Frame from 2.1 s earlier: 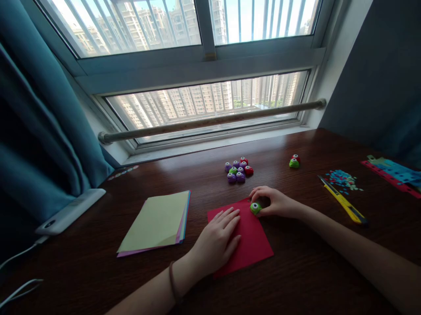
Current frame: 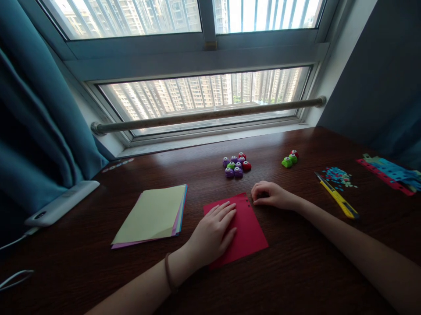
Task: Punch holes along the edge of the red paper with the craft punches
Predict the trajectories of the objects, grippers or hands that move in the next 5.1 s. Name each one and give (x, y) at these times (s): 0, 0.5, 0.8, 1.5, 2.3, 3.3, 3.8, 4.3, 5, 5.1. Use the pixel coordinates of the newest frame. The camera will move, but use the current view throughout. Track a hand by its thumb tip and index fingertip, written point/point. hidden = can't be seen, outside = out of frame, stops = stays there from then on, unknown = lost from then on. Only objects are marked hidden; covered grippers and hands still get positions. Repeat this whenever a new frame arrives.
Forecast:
purple craft punch: (238, 172) (238, 172) (238, 172) (238, 172) (238, 172) (257, 189) (254, 195) (253, 195) stops
left hand: (234, 229)/(240, 212) (233, 230)/(239, 213) (233, 229)/(239, 212) (233, 228)/(239, 211) (236, 230)/(238, 209) (231, 223)/(231, 202) (229, 219)/(227, 206) (229, 218)/(226, 203) stops
right hand: (253, 204)/(255, 203) (303, 149)/(303, 148) (348, 152)/(349, 150) (341, 151)/(341, 151) (240, 178)/(236, 165) (255, 195)/(256, 184) (252, 202)/(252, 192) (251, 203)/(249, 191) (251, 204)/(250, 194) (251, 205)/(250, 195)

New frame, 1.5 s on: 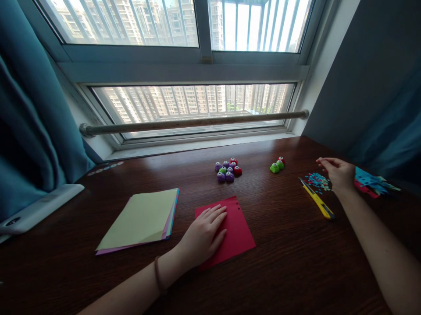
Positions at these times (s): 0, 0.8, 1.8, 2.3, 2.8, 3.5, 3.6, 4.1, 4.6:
purple craft punch: (230, 177) (230, 177) (246, 192) (243, 198) (241, 198) (240, 199) stops
left hand: (223, 230)/(229, 214) (226, 232)/(229, 212) (222, 225)/(222, 205) (220, 221)/(218, 208) (220, 221)/(217, 207) (220, 221)/(217, 204) (220, 221)/(217, 204) (220, 222)/(216, 202) (221, 225)/(218, 203)
right hand: (320, 158)/(320, 159) (232, 183)/(228, 170) (244, 198)/(246, 188) (242, 205)/(242, 196) (241, 205)/(239, 194) (240, 206)/(240, 197) (241, 207)/(240, 198) stops

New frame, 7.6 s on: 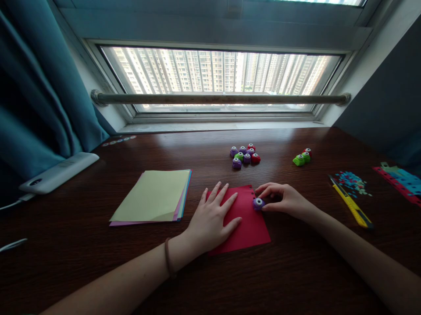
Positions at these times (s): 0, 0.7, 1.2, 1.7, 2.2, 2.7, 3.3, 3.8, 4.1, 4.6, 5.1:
purple craft punch: (259, 204) (257, 202) (258, 203) (258, 203) (258, 203) (258, 203) (258, 203) (258, 203) (257, 203) (291, 163) (296, 166)
right hand: (262, 209)/(260, 201) (261, 207)/(258, 199) (270, 184)/(265, 182) (279, 177)/(272, 179) (250, 156)/(247, 149) (247, 172)/(246, 168) (243, 171)/(243, 169) (266, 188)/(261, 186) (265, 219)/(258, 200) (293, 168)/(294, 163) (295, 168)/(300, 163)

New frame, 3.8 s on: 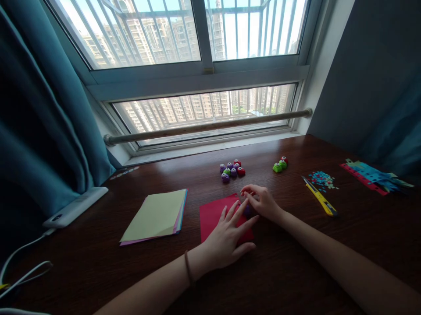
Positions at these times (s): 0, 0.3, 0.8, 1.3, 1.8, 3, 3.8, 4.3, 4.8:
purple craft punch: (247, 211) (244, 210) (270, 171) (274, 174) stops
left hand: (253, 247)/(258, 218) (248, 238)/(250, 207) (247, 235)/(243, 205) (246, 233)/(239, 207) (245, 235)/(241, 217) stops
right hand: (245, 195)/(242, 193) (246, 220)/(241, 206) (271, 176)/(272, 171) (273, 175)/(277, 170) (243, 215)/(242, 211) (244, 211)/(245, 211) stops

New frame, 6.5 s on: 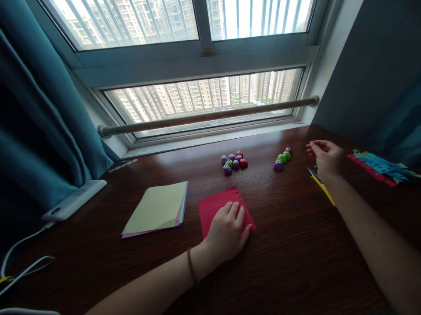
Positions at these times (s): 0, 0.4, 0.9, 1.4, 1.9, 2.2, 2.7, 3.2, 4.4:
purple craft punch: (227, 170) (227, 170) (227, 170) (227, 170) (227, 170) (228, 172) (248, 190) (252, 186) (249, 193)
left hand: (249, 226)/(244, 209) (249, 225)/(244, 209) (249, 225)/(244, 208) (249, 226)/(244, 209) (248, 226)/(245, 210) (249, 226)/(245, 211) (243, 221)/(233, 192) (242, 216)/(232, 189) (239, 211)/(231, 191)
right hand: (310, 144)/(312, 143) (344, 137)/(341, 138) unknown

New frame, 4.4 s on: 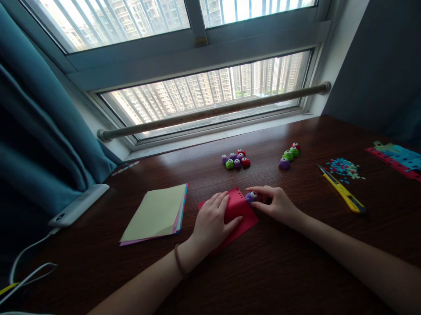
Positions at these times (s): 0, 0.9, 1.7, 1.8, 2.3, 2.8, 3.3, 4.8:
left hand: (240, 217)/(231, 195) (243, 221)/(232, 194) (244, 224)/(235, 194) (244, 224)/(235, 194) (242, 220)/(234, 191) (238, 218)/(236, 200) (237, 221)/(242, 205) (255, 228)/(253, 198)
right hand: (253, 203)/(247, 190) (251, 204)/(247, 196) (251, 208)/(246, 198) (250, 208)/(246, 198) (263, 179)/(260, 179) (269, 175)/(264, 179) (259, 187)/(256, 185) (236, 162)/(234, 158)

